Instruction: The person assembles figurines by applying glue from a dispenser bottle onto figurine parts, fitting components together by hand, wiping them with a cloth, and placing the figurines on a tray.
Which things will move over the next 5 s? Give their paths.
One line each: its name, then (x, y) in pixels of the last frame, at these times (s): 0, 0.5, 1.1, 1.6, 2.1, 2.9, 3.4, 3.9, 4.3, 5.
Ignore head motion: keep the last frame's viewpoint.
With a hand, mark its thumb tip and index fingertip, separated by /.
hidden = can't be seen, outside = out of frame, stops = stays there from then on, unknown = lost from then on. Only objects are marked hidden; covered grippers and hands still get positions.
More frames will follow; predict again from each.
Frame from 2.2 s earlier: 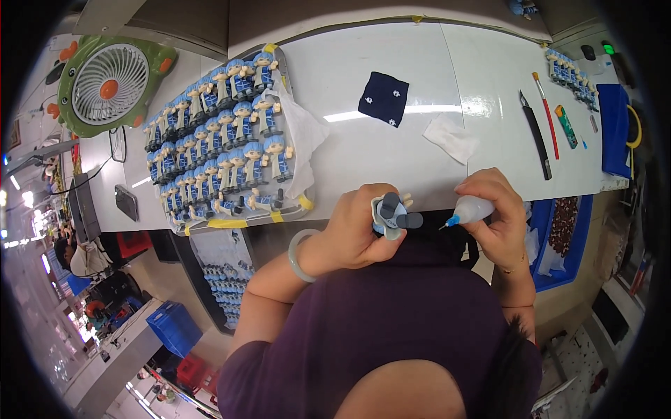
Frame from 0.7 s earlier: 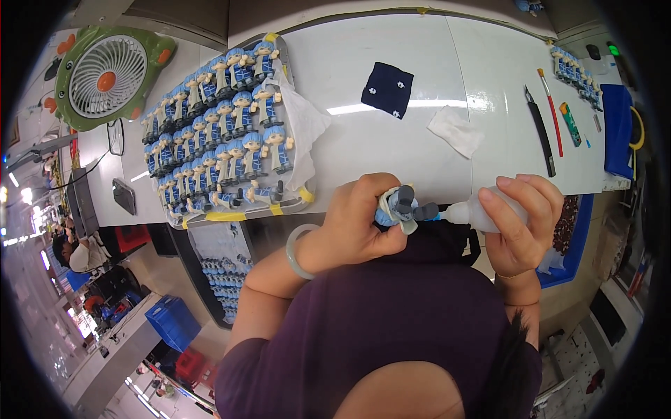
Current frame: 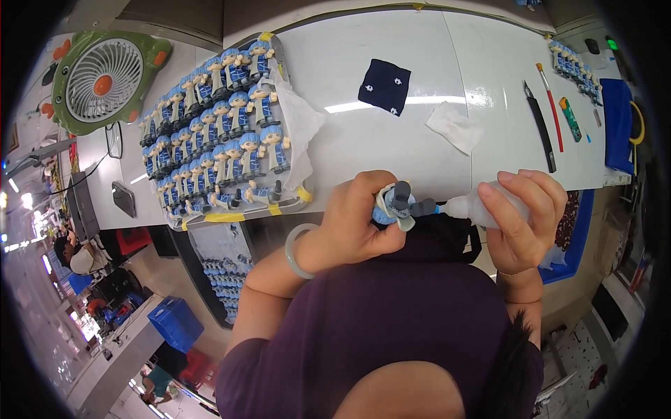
blue-haired figurine: (396, 205) (395, 207) (394, 206) (382, 210) (363, 191) (388, 195) (388, 202) (400, 213) (400, 212) (405, 210)
glue bottle with blue nozzle: (483, 206) (481, 208) (479, 208) (491, 94) (485, 84) stops
small white cloth: (455, 128) (455, 128) (455, 128) (455, 128) (455, 128) (405, 208) (466, 118) stops
left hand: (393, 215)/(392, 191) (404, 219)/(392, 183) (401, 218)/(391, 182) (396, 229)/(388, 195) (381, 219)/(372, 184) (402, 218)/(397, 184) (394, 249)/(404, 210) (394, 249)/(415, 216) (394, 240)/(406, 190) (398, 232)/(398, 190)
right hand: (494, 211)/(481, 190) (487, 216)/(477, 196) (489, 215)/(481, 196) (481, 100)/(485, 82) (474, 99)/(493, 76) (434, 200)/(420, 193) (446, 191)/(446, 147) (420, 218)/(403, 179) (411, 223)/(404, 190) (516, 133)/(545, 105)

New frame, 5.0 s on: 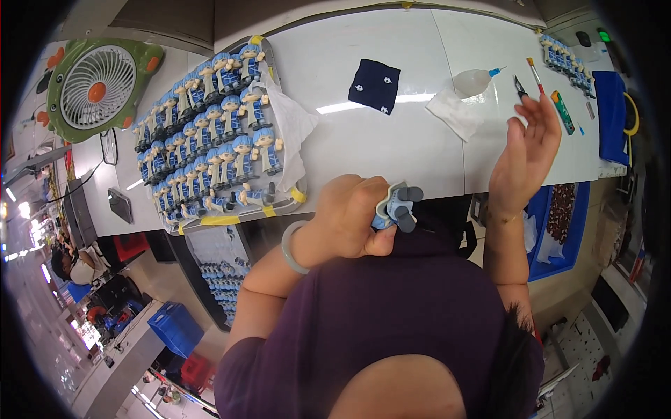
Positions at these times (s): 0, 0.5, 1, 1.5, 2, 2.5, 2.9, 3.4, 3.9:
blue-haired figurine: (395, 207) (380, 193) (383, 196) (378, 187) (378, 180) (376, 181) (376, 182) (373, 183) (367, 175)
glue bottle with blue nozzle: (472, 83) (475, 90) (462, 200) (471, 210) (469, 206) (464, 206) (463, 208) (461, 209) (499, 182)
left hand: (390, 229)/(388, 188) (389, 221)/(387, 177) (397, 211)/(392, 190) (390, 207)/(371, 167) (391, 200)/(372, 161) (392, 199)/(380, 169) (393, 199)/(379, 172) (382, 204)/(372, 166) (383, 198)/(367, 164)
right hand: (504, 127)/(533, 98) (470, 105)/(468, 83) (454, 204)/(456, 178) (484, 213)/(471, 198) (470, 213)/(467, 199) (467, 215)/(463, 199) (468, 216)/(464, 202) (468, 218)/(464, 203) (495, 182)/(496, 160)

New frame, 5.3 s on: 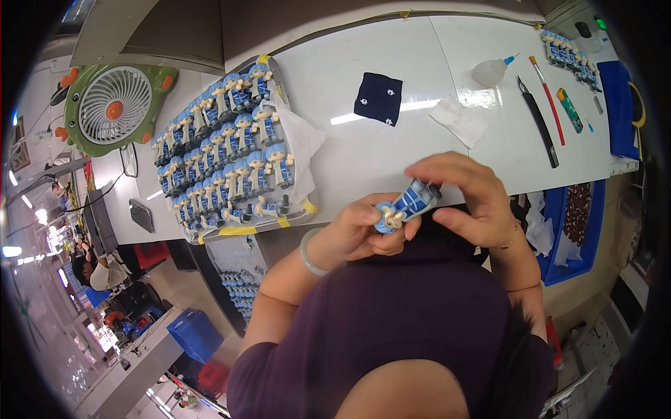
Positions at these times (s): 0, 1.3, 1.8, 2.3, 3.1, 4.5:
blue-haired figurine: (406, 206) (323, 186) (182, 165) hidden hidden hidden
left hand: (374, 210)/(411, 232) (314, 196)/(313, 143) (194, 168)/(179, 168) (231, 126)/(211, 115) outside (371, 209)/(408, 186)
right hand: (440, 205)/(429, 173) (388, 210)/(388, 198) (411, 166)/(405, 140) (400, 170)/(393, 153) (388, 178)/(383, 165) (423, 244)/(418, 249)

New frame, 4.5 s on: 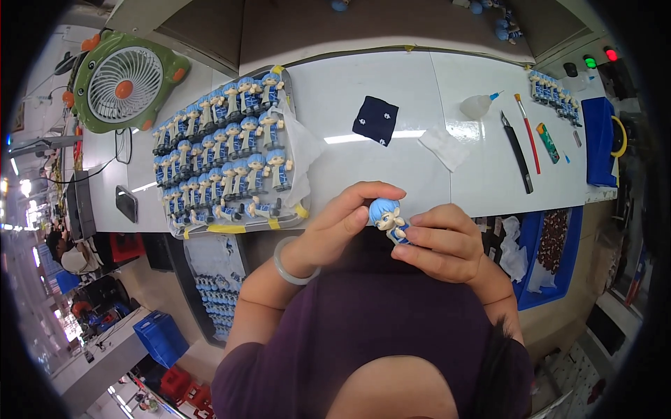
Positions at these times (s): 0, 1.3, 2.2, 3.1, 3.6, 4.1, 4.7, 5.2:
glue bottle with blue nozzle: (476, 106) (476, 106) (476, 106) (475, 107) (486, 135) (453, 211) (453, 220) (454, 223)
blue-haired figurine: (392, 223) (406, 234) (395, 211) (373, 220) (369, 218) (360, 203) (365, 213) (367, 218)
left hand: (364, 211)/(396, 196) (382, 250)/(391, 203) (396, 248)/(393, 169) (398, 237)/(384, 205) (390, 230)/(379, 210) (373, 219)/(371, 198) (371, 226)/(371, 206) (379, 224)/(370, 206)
right hand: (406, 248)/(403, 249) (422, 249)/(415, 221) (406, 221)/(389, 191) (464, 120)/(479, 91) (476, 148)/(477, 124) (444, 219)/(448, 197) (462, 224)/(452, 202) (469, 227)/(452, 211)

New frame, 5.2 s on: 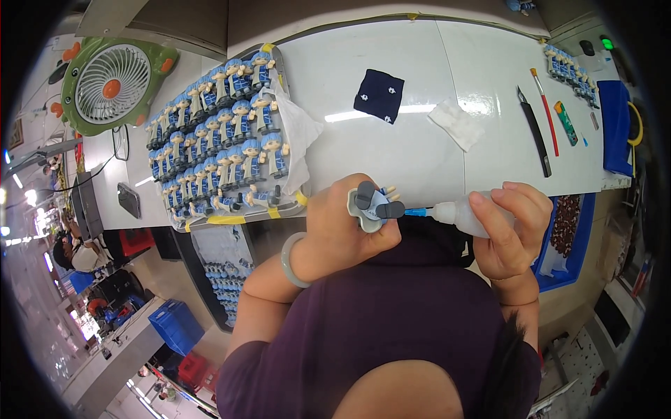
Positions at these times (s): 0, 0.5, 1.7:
glue bottle with blue nozzle: (473, 215) (467, 216) (497, 99)
left hand: (387, 212)/(377, 192) (390, 215)/(372, 199) (405, 237)/(397, 209)
right hand: (487, 217)/(470, 200) (474, 222)/(467, 205) (486, 105)/(493, 89)

